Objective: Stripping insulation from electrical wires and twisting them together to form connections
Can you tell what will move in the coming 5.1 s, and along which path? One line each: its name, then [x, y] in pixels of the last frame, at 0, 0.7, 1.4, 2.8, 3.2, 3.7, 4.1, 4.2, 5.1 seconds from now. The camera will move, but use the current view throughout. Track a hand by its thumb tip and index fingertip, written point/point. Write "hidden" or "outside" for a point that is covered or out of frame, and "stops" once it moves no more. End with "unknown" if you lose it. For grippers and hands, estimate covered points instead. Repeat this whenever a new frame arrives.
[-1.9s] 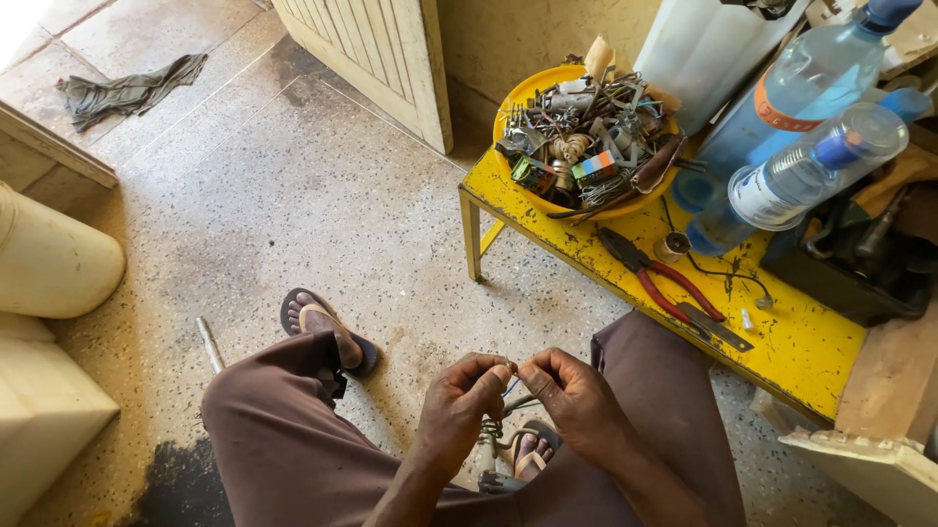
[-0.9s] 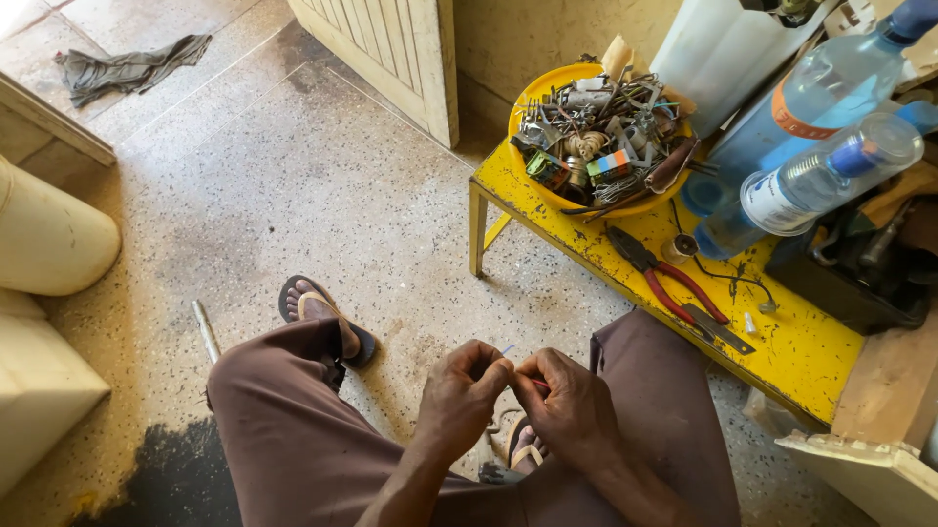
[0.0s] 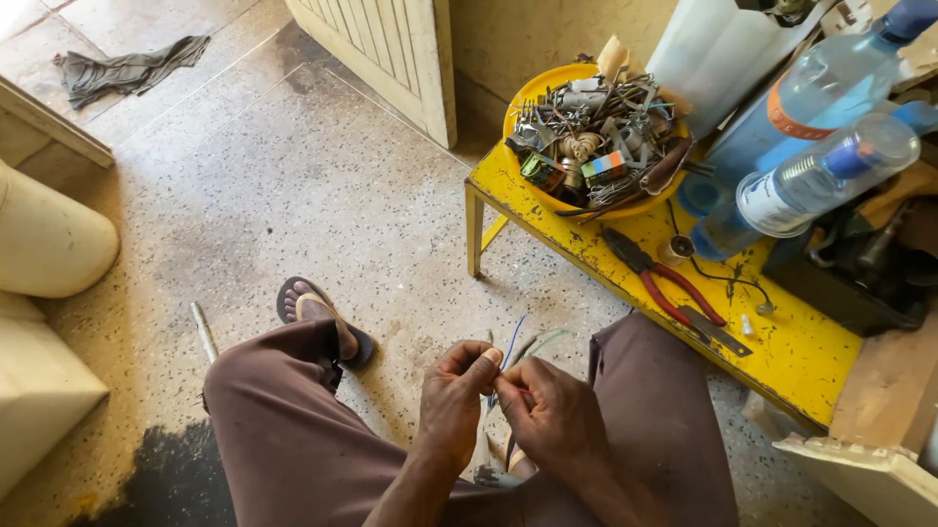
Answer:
bundle of multicolored electrical wires: [501, 378] [509, 371] [506, 371] [503, 380] [505, 397] [506, 394] [504, 394] [506, 395] [479, 395]
left hand: [497, 355]/[498, 360] [497, 361]/[497, 353] [481, 354]/[487, 359] [505, 371]/[508, 365] [500, 375]/[506, 368] [501, 372]/[505, 367] [505, 369]/[516, 357] [507, 369]/[520, 359] [485, 352]/[484, 363]
right hand: [503, 382]/[513, 390] [515, 373]/[522, 378] [499, 378]/[508, 386] [527, 377]/[526, 379] [528, 361]/[528, 394] [527, 368]/[509, 399] [519, 382]/[522, 392] [522, 378]/[524, 389] [491, 382]/[501, 394]

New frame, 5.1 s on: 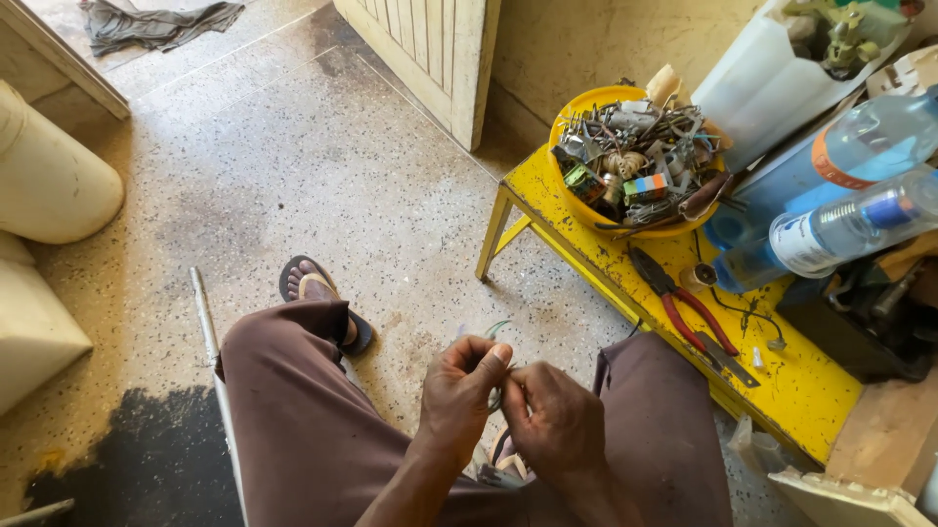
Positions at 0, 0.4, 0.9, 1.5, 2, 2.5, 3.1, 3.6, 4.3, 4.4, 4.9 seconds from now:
bundle of multicolored electrical wires: [498, 391] [528, 386] [505, 372] [515, 375] [519, 370] [519, 377] [521, 383] [511, 375] [513, 376] [513, 378] [516, 362]
left hand: [509, 349]/[506, 360] [526, 357]/[534, 353] [504, 339]/[512, 335] [520, 355]/[526, 331] [514, 343]/[514, 347] [515, 356]/[530, 346] [525, 354]/[531, 366] [504, 345]/[517, 343] [510, 353]/[516, 359] [506, 348]/[513, 354] [502, 344]/[519, 348]
right hand: [511, 379]/[520, 393] [534, 368]/[538, 376] [536, 362]/[522, 379] [538, 363]/[530, 380] [529, 364]/[527, 376] [534, 369]/[530, 371] [534, 371]/[534, 373] [517, 374]/[516, 383] [502, 378]/[517, 393] [504, 376]/[519, 393] [516, 377]/[527, 387]

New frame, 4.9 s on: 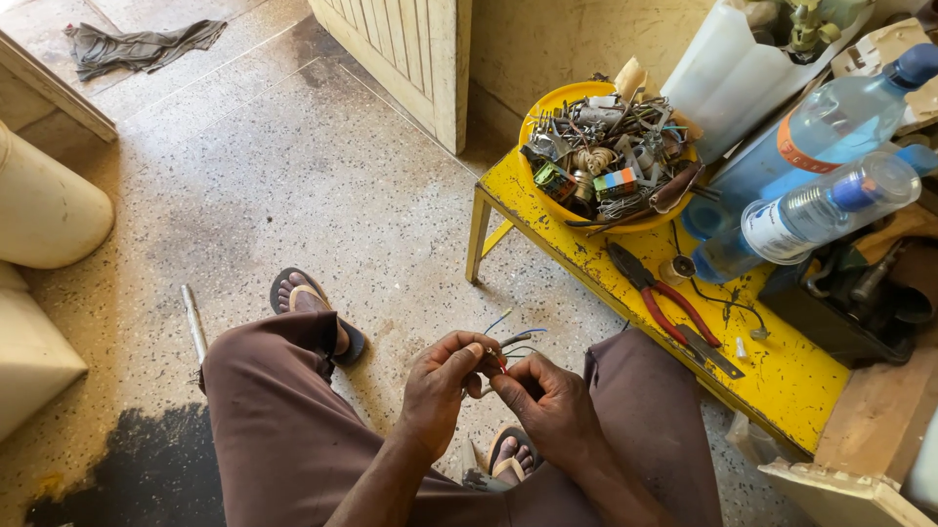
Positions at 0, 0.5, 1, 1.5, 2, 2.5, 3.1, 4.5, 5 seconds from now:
bundle of multicolored electrical wires: [495, 366] [498, 370] [502, 390] [500, 387] [506, 374] [507, 394] [503, 408] [501, 421] [510, 421]
left hand: [479, 348]/[497, 351] [499, 361]/[501, 353] [503, 365]/[502, 365] [499, 363]/[504, 359] [501, 364]/[505, 342] [501, 356]/[505, 361] [509, 348]/[523, 328] [510, 398]/[507, 404] [525, 390]/[516, 394]
right hand: [496, 381]/[508, 390] [510, 370]/[510, 368] [512, 375]/[515, 379] [511, 374]/[513, 377] [513, 371]/[511, 376] [516, 364]/[513, 381] [568, 309]/[552, 341] [539, 341]/[532, 372] [554, 349]/[554, 389]

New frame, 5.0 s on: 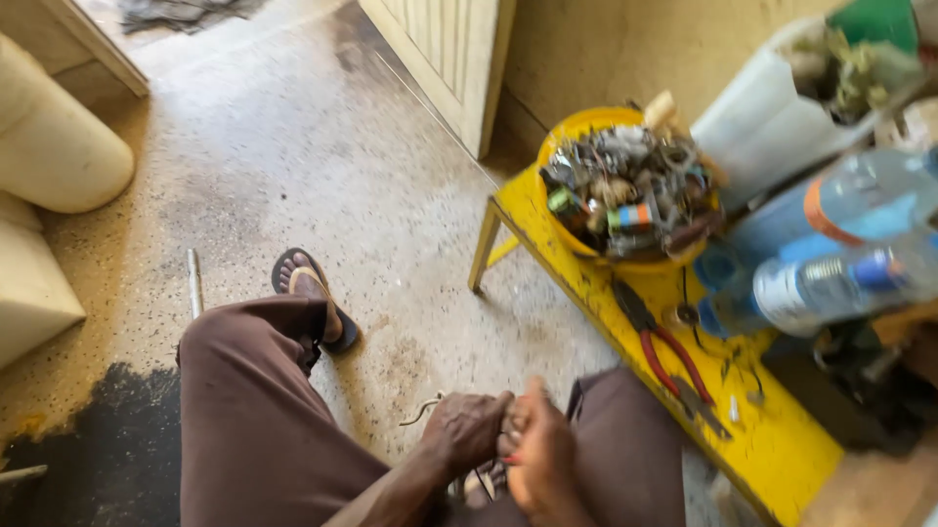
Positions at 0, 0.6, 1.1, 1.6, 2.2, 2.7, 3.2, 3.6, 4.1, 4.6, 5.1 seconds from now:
bundle of multicolored electrical wires: [484, 445] [470, 456] [502, 418] [496, 435] [485, 438] [503, 420] [485, 461] [477, 459] [485, 450] [482, 427] [495, 439]
left hand: [505, 414]/[495, 417] [501, 410]/[490, 423] [533, 378]/[521, 406] [493, 413]/[503, 417] [475, 407]/[481, 419] [485, 416]/[491, 426] [478, 439]/[486, 450] [483, 435]/[486, 445] [491, 414]/[491, 427] [493, 408]/[493, 423] [497, 416]/[502, 428]
right hand: [540, 380]/[533, 421] [527, 393]/[519, 429] [596, 390]/[584, 434] [616, 379]/[605, 440] [476, 505]/[493, 470] [478, 486]/[485, 498] [505, 462]/[500, 417] [484, 457]/[476, 432] [490, 434]/[501, 431] [510, 423]/[509, 410] [540, 423]/[527, 419]

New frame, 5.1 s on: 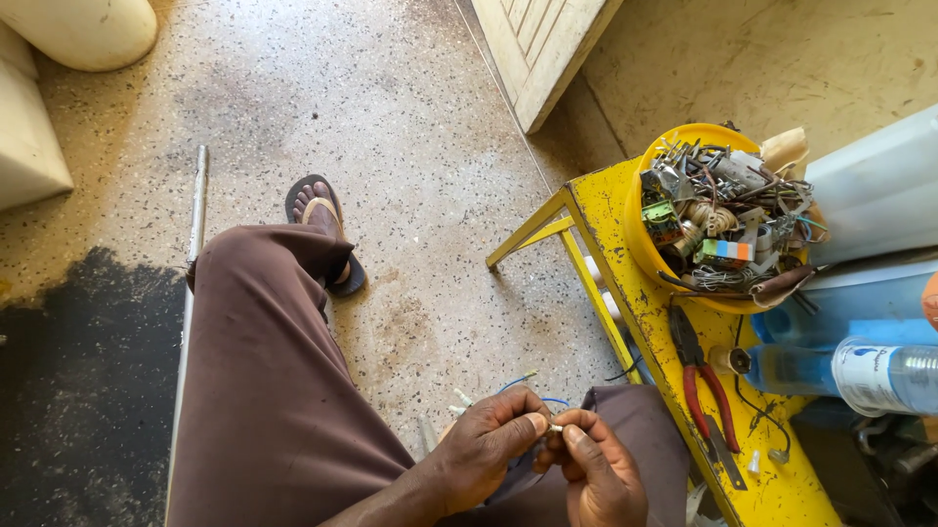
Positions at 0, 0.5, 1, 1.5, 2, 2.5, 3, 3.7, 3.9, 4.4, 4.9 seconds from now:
bundle of multicolored electrical wires: [528, 439] [524, 461] [530, 451] [526, 463] [516, 471] [512, 473] [510, 465] [512, 460] [510, 460] [519, 455] [524, 450]
left hand: [546, 422]/[546, 433] [533, 418]/[532, 438] [541, 420]/[549, 410] [534, 412]/[540, 426] [535, 411]/[538, 430] [530, 414]/[534, 434] [535, 417]/[551, 426] [527, 406]/[533, 396] [532, 414]/[543, 401] [529, 411]/[544, 417] [521, 388]/[541, 388]
right hand: [572, 432]/[556, 423] [561, 426]/[551, 417] [576, 409]/[566, 405] [572, 413]/[560, 403] [568, 415]/[555, 411] [560, 417]/[550, 418] [581, 421]/[572, 415] [545, 418]/[548, 401] [541, 417]/[542, 416] [571, 415]/[565, 425] [568, 401]/[567, 400]

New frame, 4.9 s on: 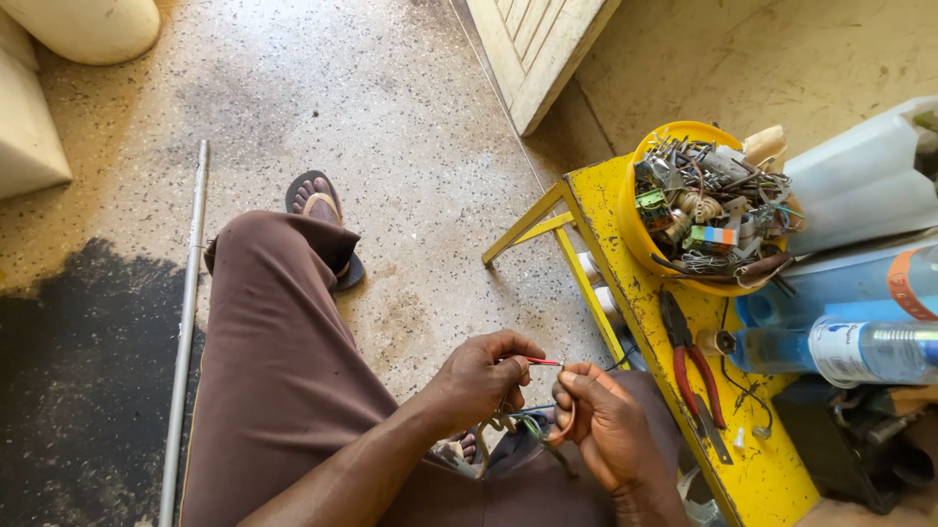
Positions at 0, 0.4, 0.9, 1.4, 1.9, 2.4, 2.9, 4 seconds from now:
bundle of multicolored electrical wires: [525, 420] [542, 417] [539, 415] [540, 404] [537, 372] [523, 357] [528, 359] [497, 362]
left hand: [523, 361]/[541, 362] [562, 406]/[550, 394] [539, 411]/[551, 407] [535, 396]/[560, 356] [524, 347]/[511, 336] [528, 384]/[520, 402] [531, 385]/[523, 401] [483, 401]/[479, 403]
right hand: [566, 375]/[565, 374] [590, 366]/[585, 368] [591, 361]/[588, 362] [564, 379]/[554, 380] [561, 361]/[558, 360] [565, 343]/[550, 340] [563, 339]/[549, 329] [533, 325]/[533, 319]

